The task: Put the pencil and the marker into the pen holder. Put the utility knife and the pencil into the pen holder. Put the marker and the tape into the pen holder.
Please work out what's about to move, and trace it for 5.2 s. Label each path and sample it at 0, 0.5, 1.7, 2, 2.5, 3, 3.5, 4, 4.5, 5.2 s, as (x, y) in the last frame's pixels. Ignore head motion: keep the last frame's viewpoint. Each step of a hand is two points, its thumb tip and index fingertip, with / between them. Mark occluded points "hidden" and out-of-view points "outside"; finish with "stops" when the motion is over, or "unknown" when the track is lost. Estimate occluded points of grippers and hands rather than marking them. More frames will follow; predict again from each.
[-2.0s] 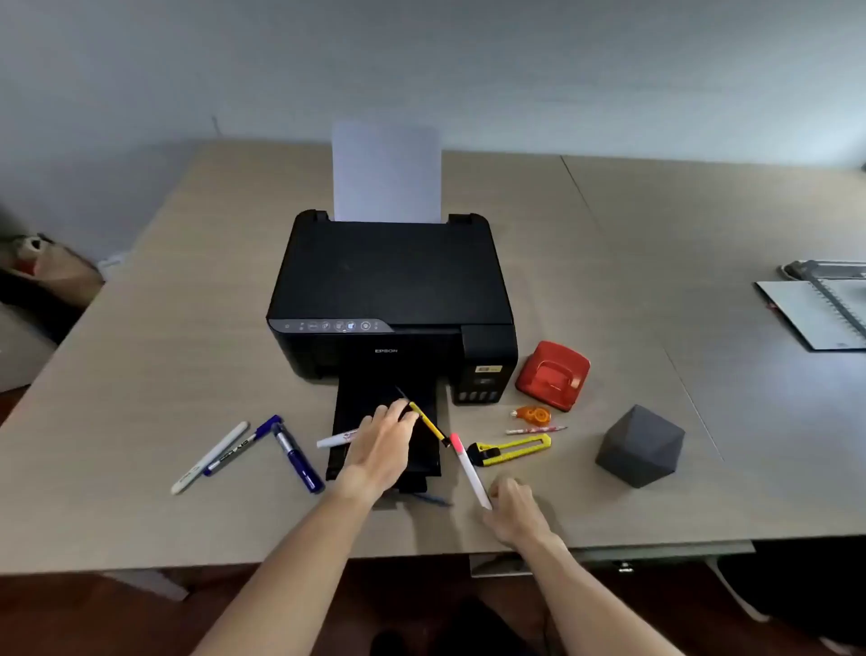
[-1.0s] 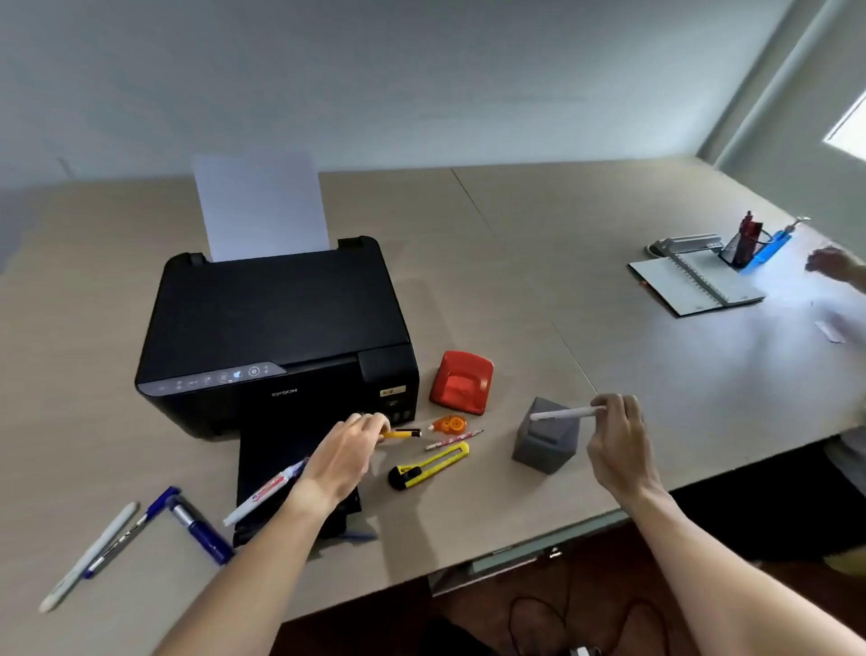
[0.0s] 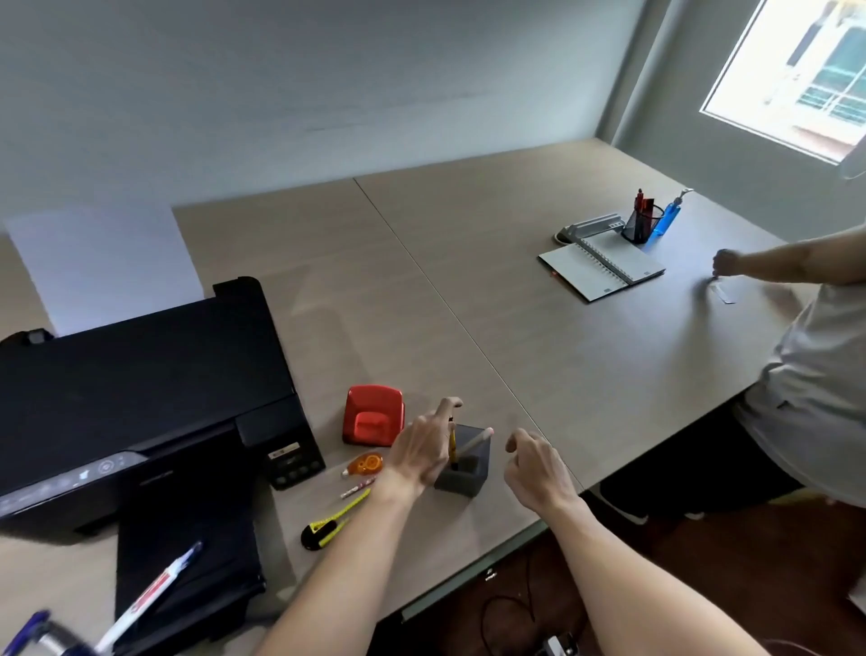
yellow and black utility knife: (333, 522) (333, 522) (337, 490) (366, 444) (431, 428) (426, 442) stops
short pink patterned pencil: (359, 487) (359, 487) (396, 459) (478, 442) hidden hidden hidden hidden hidden hidden
white marker with red label and blue tip: (152, 595) (152, 595) (152, 595) (152, 595) (152, 595) (152, 595) (152, 595) (177, 574) (312, 502) (388, 439)
orange correction tape: (365, 465) (365, 465) (365, 465) (365, 465) (365, 465) (365, 465) (365, 465) (353, 468) (372, 469) (447, 473)
left hand: (445, 418)/(457, 402) (313, 521)/(325, 517) (332, 493)/(326, 486) (370, 430)/(365, 428) (436, 418)/(432, 406) (368, 452)/(376, 456) (200, 574)/(204, 557) (160, 636)/(147, 630) (297, 515)/(304, 510) (369, 433)/(376, 434)
right hand: (522, 460)/(509, 452) (430, 527)/(434, 536) (416, 451)/(405, 449) (499, 430)/(488, 433) (507, 478)/(500, 460) (480, 520)/(469, 518) (376, 484)/(356, 461) (378, 489)/(367, 466) (371, 476)/(366, 463) (478, 463)/(471, 451)

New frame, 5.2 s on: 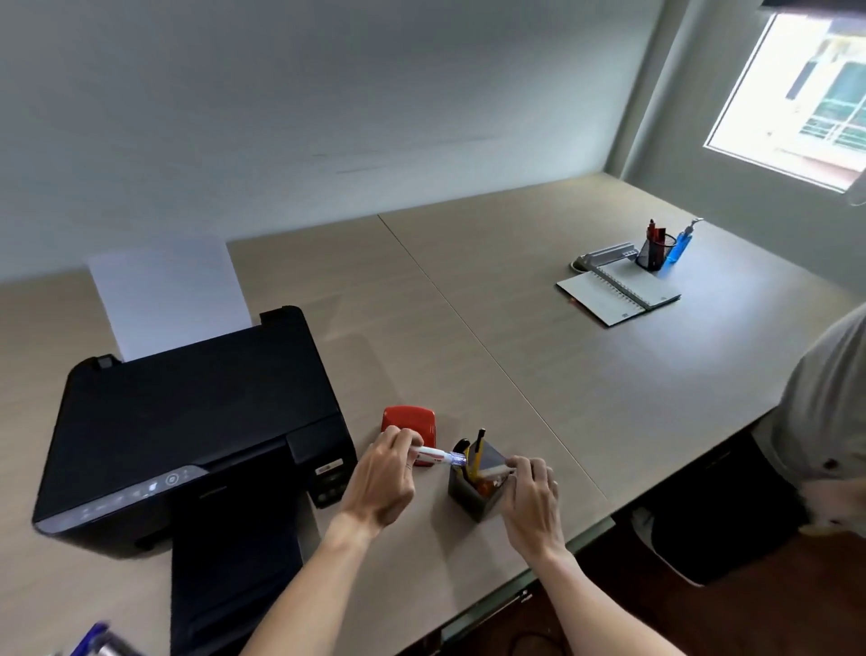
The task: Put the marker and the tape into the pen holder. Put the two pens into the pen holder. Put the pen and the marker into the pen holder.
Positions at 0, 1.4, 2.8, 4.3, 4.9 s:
white marker with red label and blue tip: (430, 453) (466, 456) stops
clear pen with blue cap: (89, 640) (89, 640) (319, 526) (462, 470) (462, 470)
thick blue and silver marker pen: (119, 648) (119, 648) (439, 489) (493, 454) (493, 454)
left hand: (414, 447)/(420, 448) outside (282, 544)/(289, 540) (403, 493)/(412, 468) outside
right hand: (514, 478)/(507, 467) (202, 604)/(214, 609) (453, 507)/(449, 496) (507, 538)/(496, 530) (324, 629)/(335, 612)

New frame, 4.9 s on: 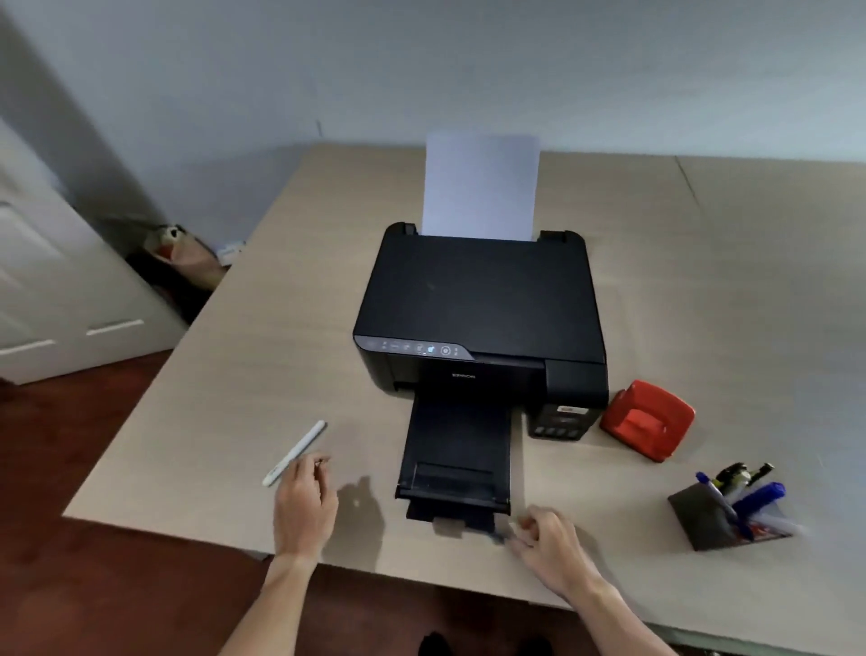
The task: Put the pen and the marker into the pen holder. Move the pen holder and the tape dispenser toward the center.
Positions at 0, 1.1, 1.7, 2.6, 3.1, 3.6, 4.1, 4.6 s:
slim white highlighter: (295, 453) (452, 445) (697, 479) (799, 498) stops
thin blue ballpoint pen: (490, 533) (717, 528) (744, 528) stops
dark gray square pen holder: (727, 514) (727, 514) (727, 514) (727, 514) (769, 526) (761, 503) (719, 438) (720, 434)
red hole punch: (648, 419) (648, 419) (648, 419) (648, 419) (655, 428) (638, 428) (626, 428) (626, 427)
left hand: (322, 469)/(328, 461) (410, 451)/(423, 449) (665, 453)/(682, 455) (673, 422)/(685, 413) (681, 416)/(694, 390) (664, 409)/(664, 394) (634, 410)/(654, 386) (627, 410)/(659, 388)
right hand: (509, 542)/(520, 535) (781, 583)/(778, 570) (806, 564)/(779, 507) (725, 553)/(783, 529) (761, 548)/(815, 544) (752, 518)/(797, 523) (701, 450)/(751, 454) (696, 442)/(753, 450)

